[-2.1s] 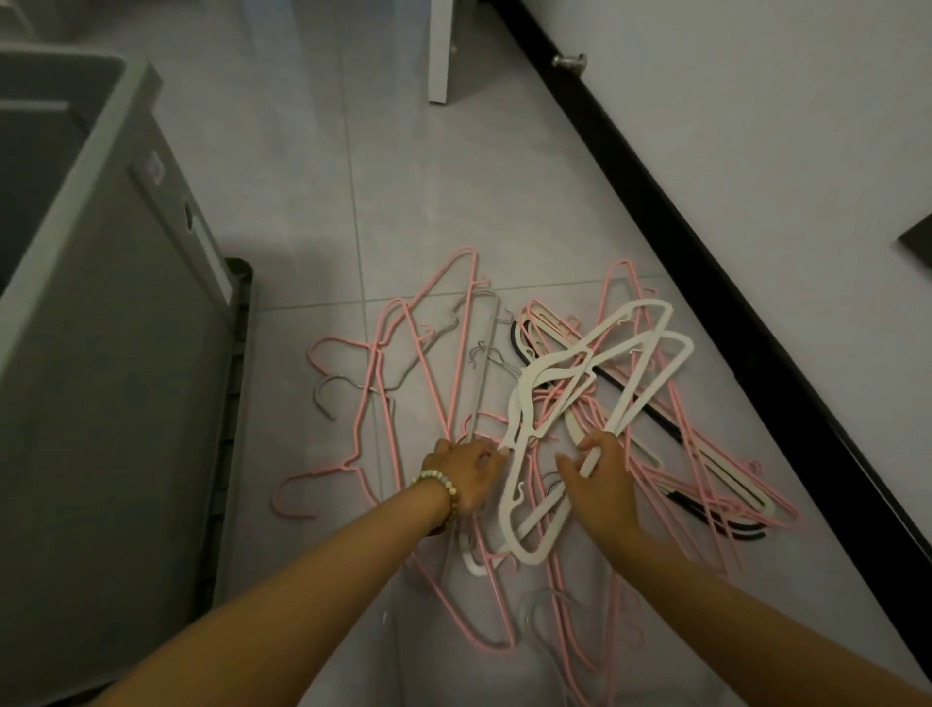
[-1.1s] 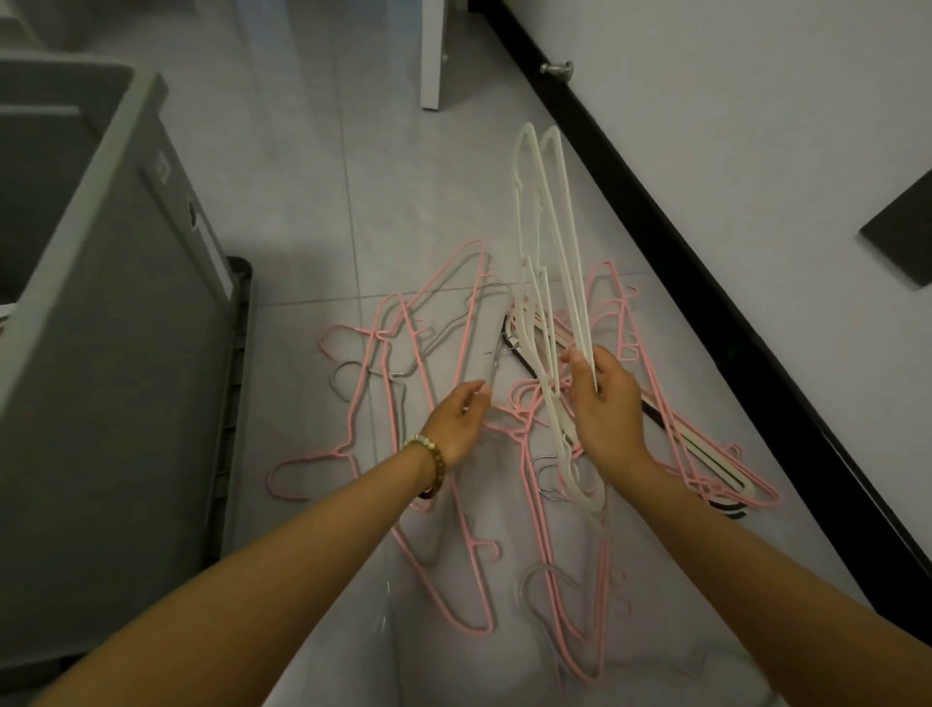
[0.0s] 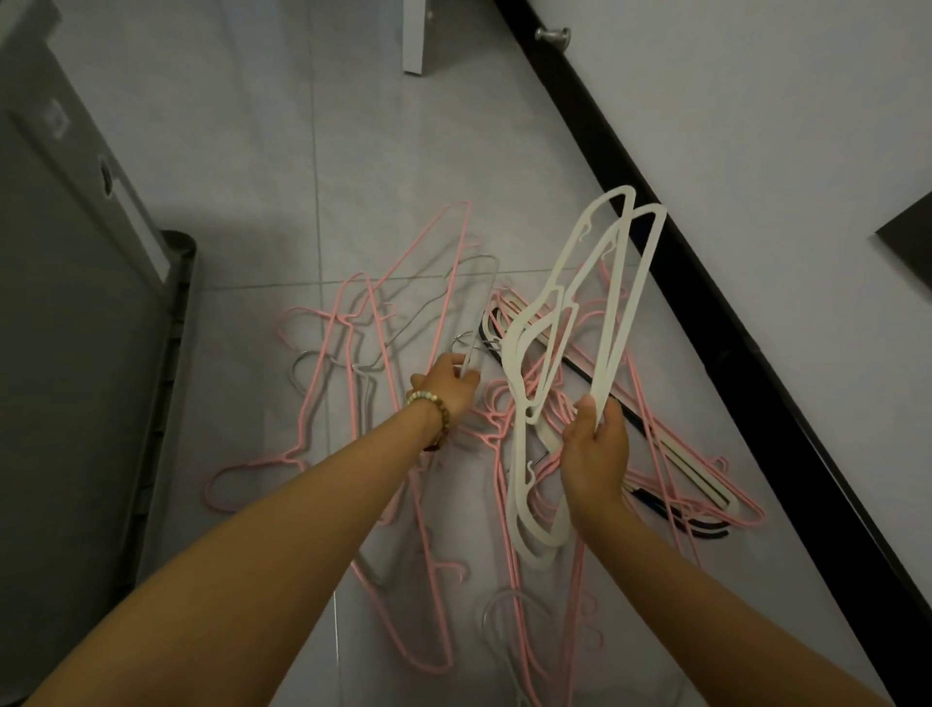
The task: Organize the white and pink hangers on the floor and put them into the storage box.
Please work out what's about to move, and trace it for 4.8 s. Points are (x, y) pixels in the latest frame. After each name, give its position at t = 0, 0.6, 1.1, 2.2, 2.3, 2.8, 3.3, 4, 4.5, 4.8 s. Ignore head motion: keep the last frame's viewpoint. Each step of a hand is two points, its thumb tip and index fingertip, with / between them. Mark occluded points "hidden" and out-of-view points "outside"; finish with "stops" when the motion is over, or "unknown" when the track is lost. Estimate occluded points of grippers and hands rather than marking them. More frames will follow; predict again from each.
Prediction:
white hangers: (572, 364) (614, 301) (332, 401) (376, 365) (374, 364) (385, 390) (376, 395) (398, 302) outside outside
small bunch of pink and grey hangers: (386, 408) (386, 408) (386, 408) (371, 405) (370, 405) (384, 424) (388, 417) (386, 336) (26, 61) outside
left hand: (472, 369)/(463, 360) (425, 338)/(423, 350) (290, 405)/(302, 412) (336, 346)/(323, 331) (335, 346)/(321, 330) (350, 389)/(337, 372) (344, 389)/(319, 403) (374, 290)/(366, 285) outside outside
right hand: (588, 395)/(575, 398) (638, 340)/(612, 356) (373, 400)/(361, 415) (386, 381)/(396, 373) (383, 381)/(401, 374) (404, 405)/(409, 402) (388, 409)/(425, 387) (399, 342)/(398, 335) outside outside

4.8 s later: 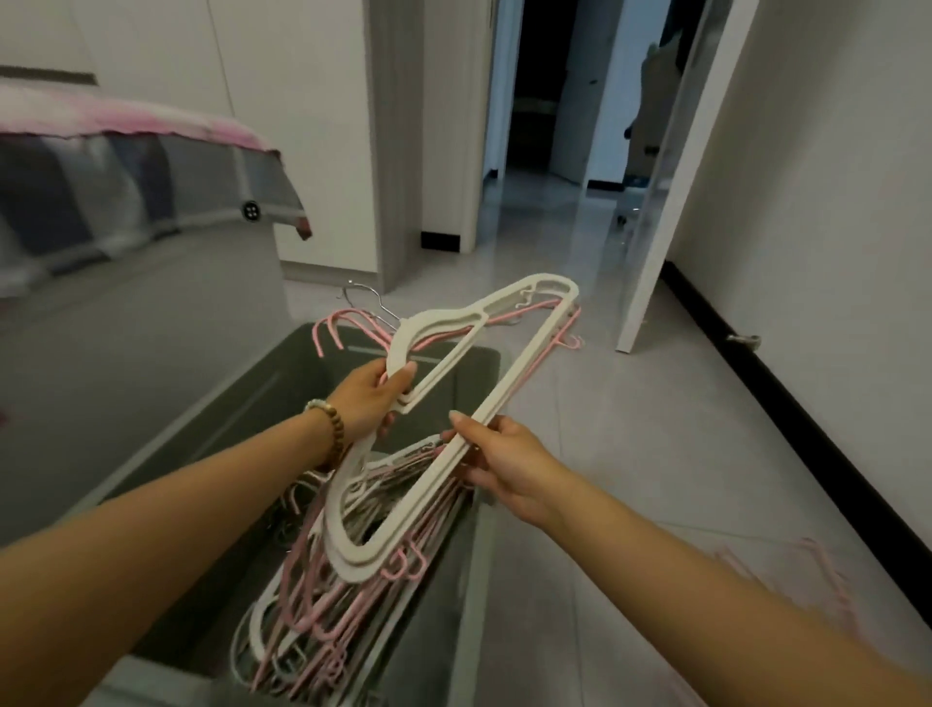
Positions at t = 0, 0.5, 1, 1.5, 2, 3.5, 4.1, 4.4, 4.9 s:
white hangers: (440, 408) (362, 467) (342, 511) (365, 521) stops
small bunch of pink and grey hangers: (422, 449) (352, 500) (331, 539) (365, 550) (365, 550) hidden hidden hidden hidden
large bunch of pink hangers: (786, 598) (786, 598) (786, 598) (786, 598) (786, 598) outside (781, 697) (778, 695) (777, 685)
left hand: (413, 360)/(415, 382) (335, 457)/(340, 460) (316, 449)/(314, 457) (455, 399)/(462, 393) (678, 549)/(669, 566) (709, 682)/outside (741, 679)/(708, 630) (723, 681)/(718, 666) outside
right hand: (447, 414)/(452, 420) (349, 504)/(354, 496) (345, 503)/(362, 509) (541, 431)/(529, 416) (839, 678)/(845, 663) outside outside/(805, 696) outside/(791, 696) outside

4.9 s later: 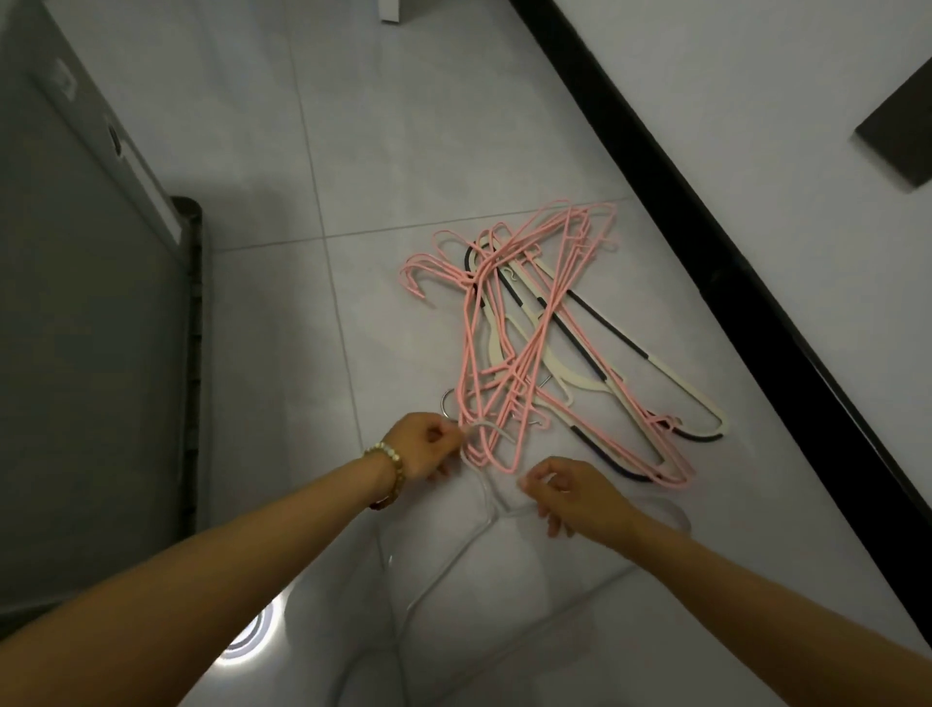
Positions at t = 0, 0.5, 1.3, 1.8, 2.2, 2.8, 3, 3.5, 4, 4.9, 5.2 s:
large bunch of pink hangers: (517, 335) (517, 335) (517, 335) (513, 322) (539, 292) (542, 355) (544, 362) (513, 381) (497, 387) (493, 378) (496, 373)
thin grey hanger: (510, 576) (464, 544) (536, 309) (511, 328) (536, 301) (539, 361) (540, 367) (520, 385) (507, 385) (496, 372) (499, 370)
cream and black hangers: (580, 364) (580, 364) (580, 364) (580, 364) (580, 364) (571, 370) (563, 372) (512, 400) (491, 407) stops
left hand: (468, 427)/(461, 446) (405, 371)/(413, 386) (413, 228)/(427, 229) (478, 340)/(482, 345) (523, 313)/(513, 316) (541, 369)/(522, 401) (537, 383)/(519, 410) (464, 401)/(447, 415) (450, 390)/(410, 384) (475, 395)/(472, 378) (481, 367)/(485, 344)
right hand: (516, 479)/(525, 491) (478, 458)/(475, 443) (569, 292)/(546, 290) (522, 330)/(527, 330) (567, 283)/(567, 256) (570, 347)/(610, 325) (562, 357)/(603, 344) (523, 389)/(540, 393) (509, 394)/(499, 405) (489, 387)/(503, 370) (501, 365)/(512, 364)

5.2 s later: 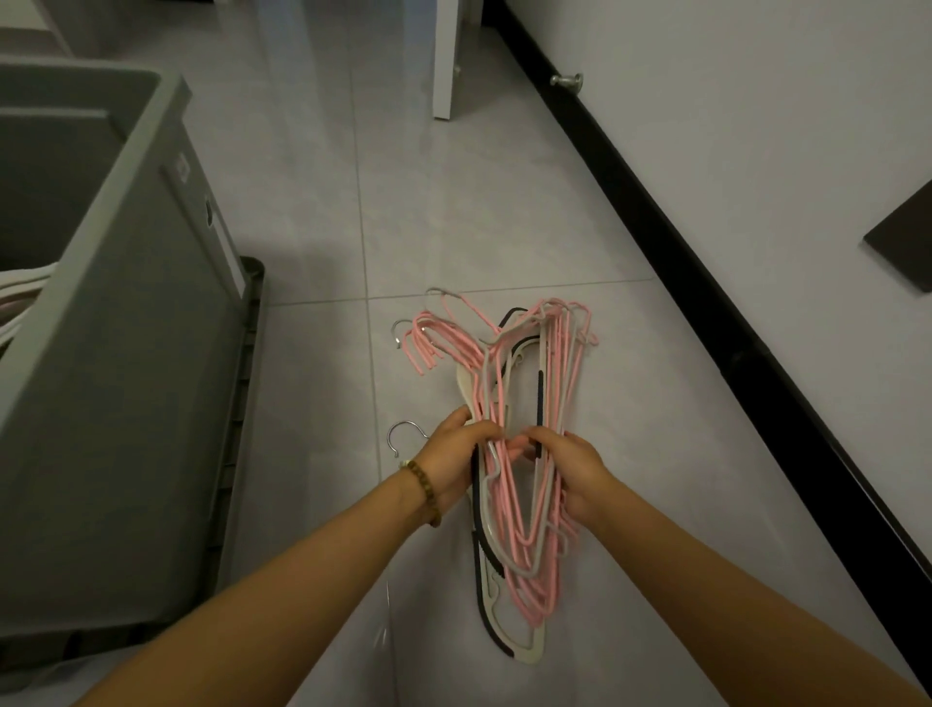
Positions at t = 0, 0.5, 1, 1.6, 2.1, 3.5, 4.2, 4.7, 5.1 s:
large bunch of pink hangers: (517, 437) (527, 470) (524, 473) (528, 390) (119, 56) outside outside outside outside
thin grey hanger: (520, 434) (527, 470) (524, 470) (524, 387) (175, 86) outside outside outside (5, 386)
cream and black hangers: (510, 466) (515, 478) (516, 473) (524, 387) (106, 40) outside outside outside outside
left hand: (504, 431)/(509, 409) (510, 520)/(496, 504) (508, 501)/(460, 472) (494, 399)/(486, 415) (89, 49)/(143, 118) outside outside outside outside
right hand: (522, 430)/(533, 430) (543, 475)/(550, 450) (528, 481)/(553, 465) (536, 393)/(541, 389) (212, 8)/(244, 56) outside/(30, 370) outside/(80, 386) outside/(67, 441) (98, 306)/(93, 363)

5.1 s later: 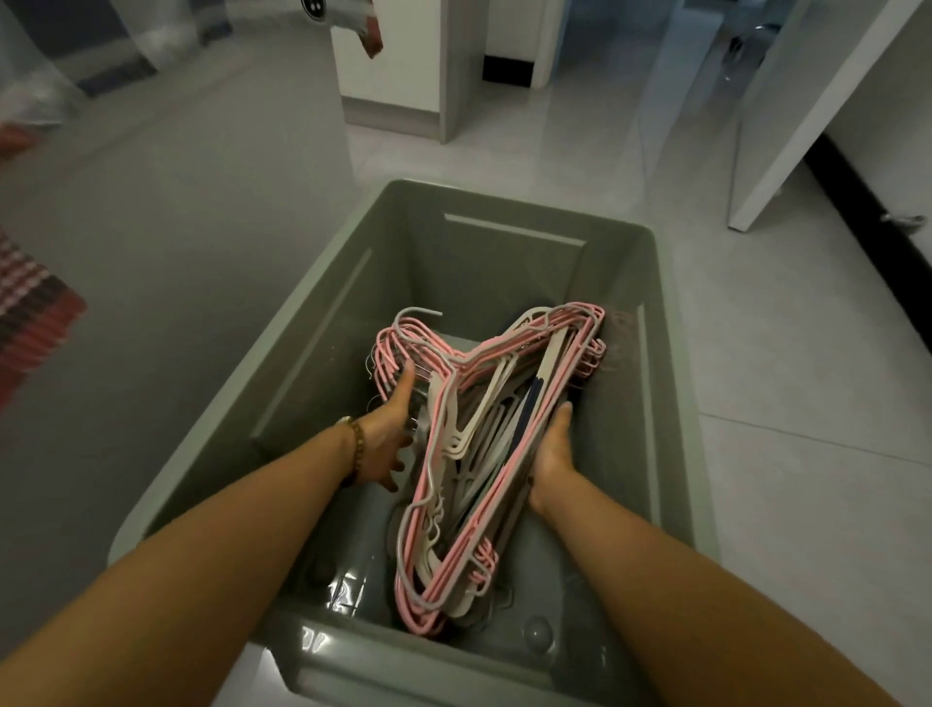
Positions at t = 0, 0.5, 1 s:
left hand: (417, 365)/(425, 425) (433, 383)/(462, 445) (397, 347)/(408, 383)
right hand: (562, 398)/(513, 424) (555, 408)/(500, 424) (553, 303)/(550, 304)

